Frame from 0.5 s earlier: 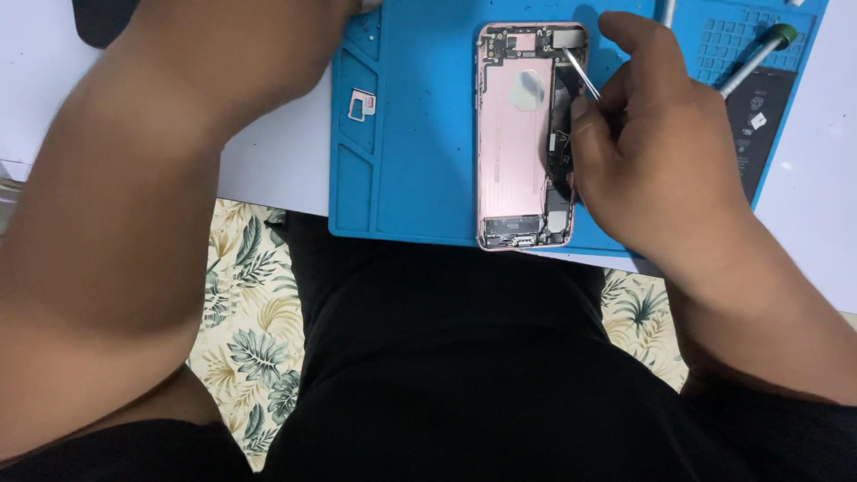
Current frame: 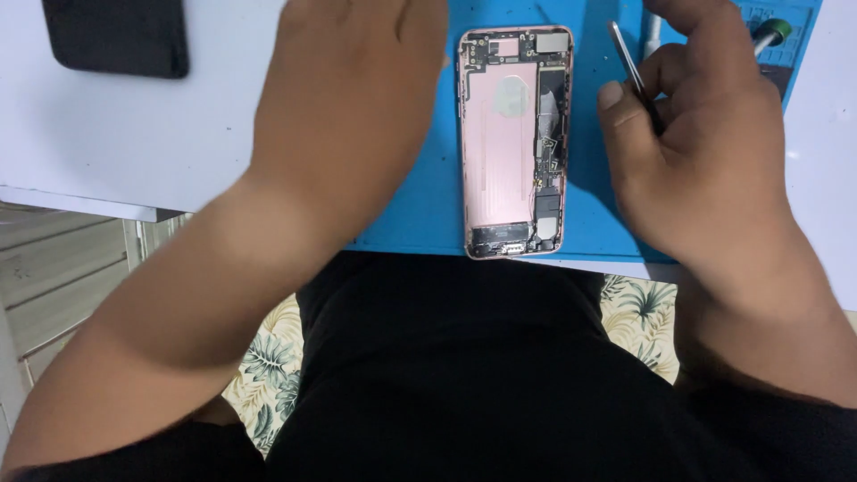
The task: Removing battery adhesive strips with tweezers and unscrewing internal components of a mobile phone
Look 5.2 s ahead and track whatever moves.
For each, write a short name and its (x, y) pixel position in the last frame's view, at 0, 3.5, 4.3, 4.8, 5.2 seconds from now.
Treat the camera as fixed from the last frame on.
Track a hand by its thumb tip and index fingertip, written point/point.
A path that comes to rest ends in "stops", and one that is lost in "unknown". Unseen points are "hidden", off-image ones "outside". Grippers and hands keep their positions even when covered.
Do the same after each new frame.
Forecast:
green-capped screwdriver: (763, 42) (722, 97) outside outside outside
left hand: (354, 39)/(403, 63) (428, 42)/(430, 48) (420, 52)/(423, 70) (399, 75)/(424, 71) (470, 56)/(475, 32)
right hand: (621, 91)/(650, 2) (679, 85)/(665, 107) (516, 40)/outside (508, 39)/outside outside

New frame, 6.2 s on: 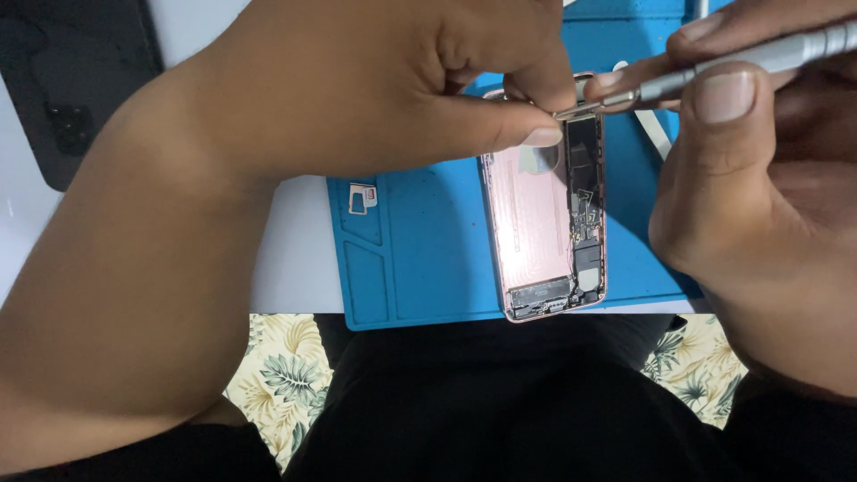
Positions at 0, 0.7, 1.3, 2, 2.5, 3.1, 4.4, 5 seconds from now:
green-capped screwdriver: (743, 63) (742, 83) (748, 78) outside outside outside outside (651, 34)
left hand: (547, 116)/(536, 121) (550, 120)/(561, 100) (549, 106)/(527, 126) (576, 108)/(571, 109) (628, 106)/(647, 93) (650, 114)/(663, 94) (603, 69)/(601, 68) (480, 73)/(461, 110)
right hand: (733, 80)/(705, 47) (730, 100)/(685, 75) (725, 91)/(703, 63) (731, 65)/outside outside outside (851, 29)/outside (592, 58)/outside

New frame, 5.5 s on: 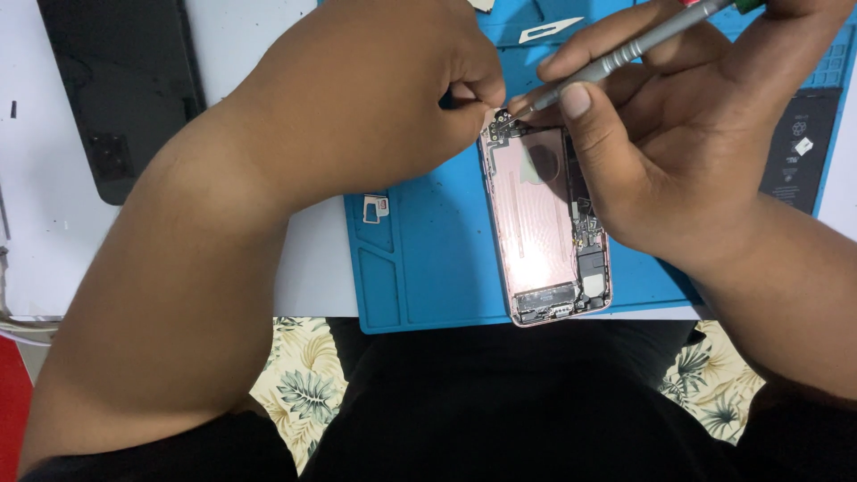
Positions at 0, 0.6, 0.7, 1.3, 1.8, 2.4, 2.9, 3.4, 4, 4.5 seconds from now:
green-capped screwdriver: (619, 56) (611, 62) (611, 66) (581, 105) (525, 129) (529, 129) (539, 123) (576, 99) (709, 58) hidden
small black bracket: hidden hidden hidden hidden hidden hidden hidden (437, 116) (518, 85) (550, 76)
left hand: (470, 93)/(464, 134) (459, 95)/(441, 141) (455, 92)/(425, 141) (460, 97)/(434, 138) (468, 106)/(479, 122) (479, 109)/(483, 118) (412, 99)/(398, 148) (423, 111)/(422, 104) (500, 92)/(501, 87) (529, 76)/(541, 33)
right hand: (572, 73)/outside (558, 81)/outside (558, 92)/outside (538, 141)/(649, 36) (516, 159)/(537, 94) (525, 158)/(544, 100) (535, 153)/(562, 81) (554, 115)/(641, 41) (704, 67)/(712, 68) (618, 83)/(655, 52)

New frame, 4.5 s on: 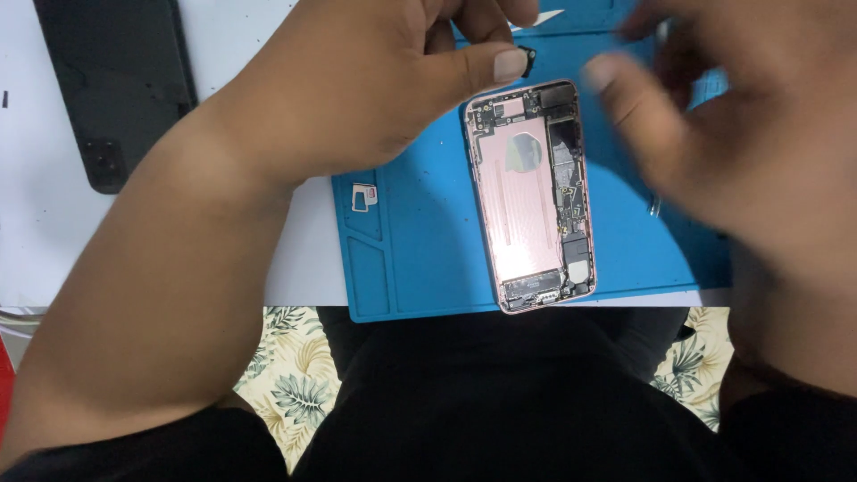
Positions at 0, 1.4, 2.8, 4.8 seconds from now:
red-capped screwdriver: (644, 25) (644, 25) (644, 25) (737, 57)
small black bracket: (528, 60) (548, 61) (488, 114) (484, 111)
left hand: (507, 59)/(518, 19) (531, 56)/(514, 62) (454, 97)/(437, 123) (406, 22)/(391, 47)
right hand: (597, 72)/(631, 41) (541, 83)/(563, 38) (499, 88)/(496, 86) (754, 13)/(735, 8)

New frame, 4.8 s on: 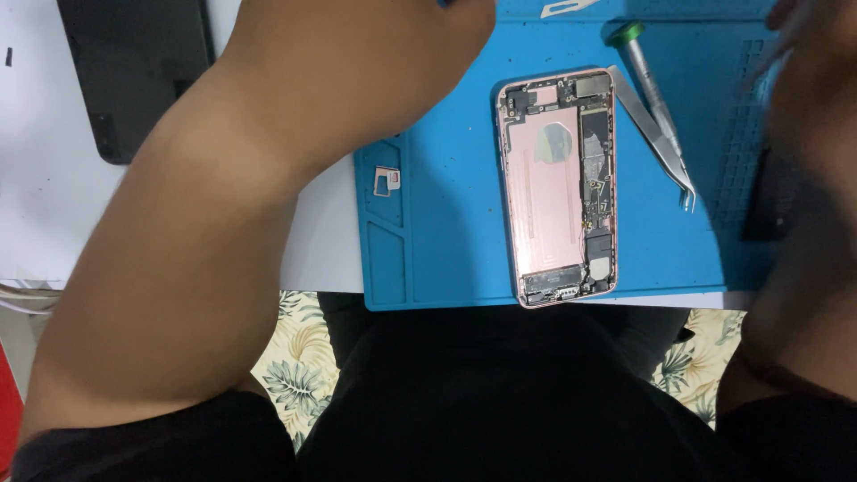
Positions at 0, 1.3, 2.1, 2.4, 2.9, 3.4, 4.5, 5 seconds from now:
red-capped screwdriver: (770, 60) (653, 40) (707, 30) (706, 32) (678, 28) (684, 29) (697, 32) (716, 34)
left hand: (443, 3)/(427, 28) (495, 54)/(520, 57) (586, 43)/(595, 126) (589, 42)/(601, 123) (471, 54)/(474, 77) (553, 40)/(564, 117) (573, 53)/(560, 126) (605, 57)/(582, 140)
right hand: (793, 15)/(771, 10) (672, 35)/outside outside (779, 3)/outside (740, 5)/outside (756, 12)/outside (770, 15)/outside (780, 8)/(701, 5)

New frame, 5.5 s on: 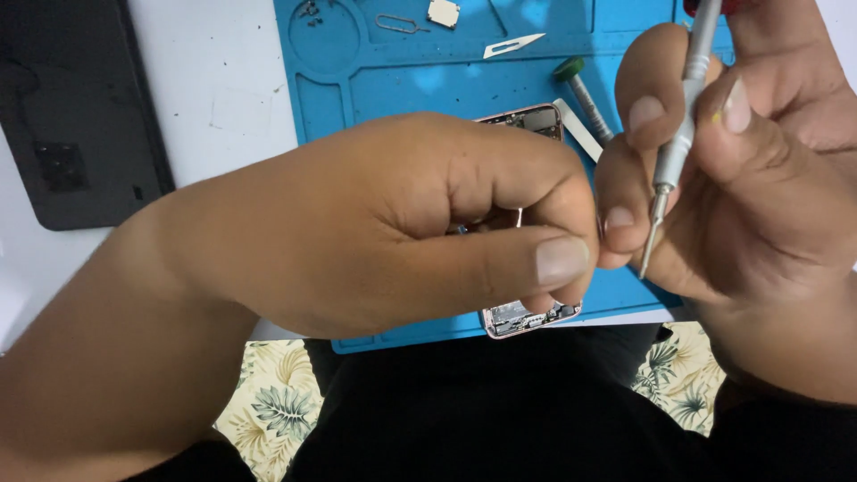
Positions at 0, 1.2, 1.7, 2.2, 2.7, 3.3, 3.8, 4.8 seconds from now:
red-capped screwdriver: (682, 131) (740, 146) (732, 138) (727, 123) (724, 120) (723, 109) (704, 125) (681, 142)
left hand: (502, 197)/(501, 245) (559, 176)/(558, 224) (574, 158)/(555, 220) (579, 138)/(566, 211) (575, 138)/(562, 208) (533, 77)/(537, 164) (530, 121)/(531, 94) (527, 172)/(502, 200)
right hand: (721, 108)/outside (814, 157)/(753, 108) (809, 144)/(748, 112) (809, 129)/(743, 81) (808, 121)/(737, 78) (798, 130)/(734, 67) (693, 131)/(649, 100) (728, 160)/(689, 150)

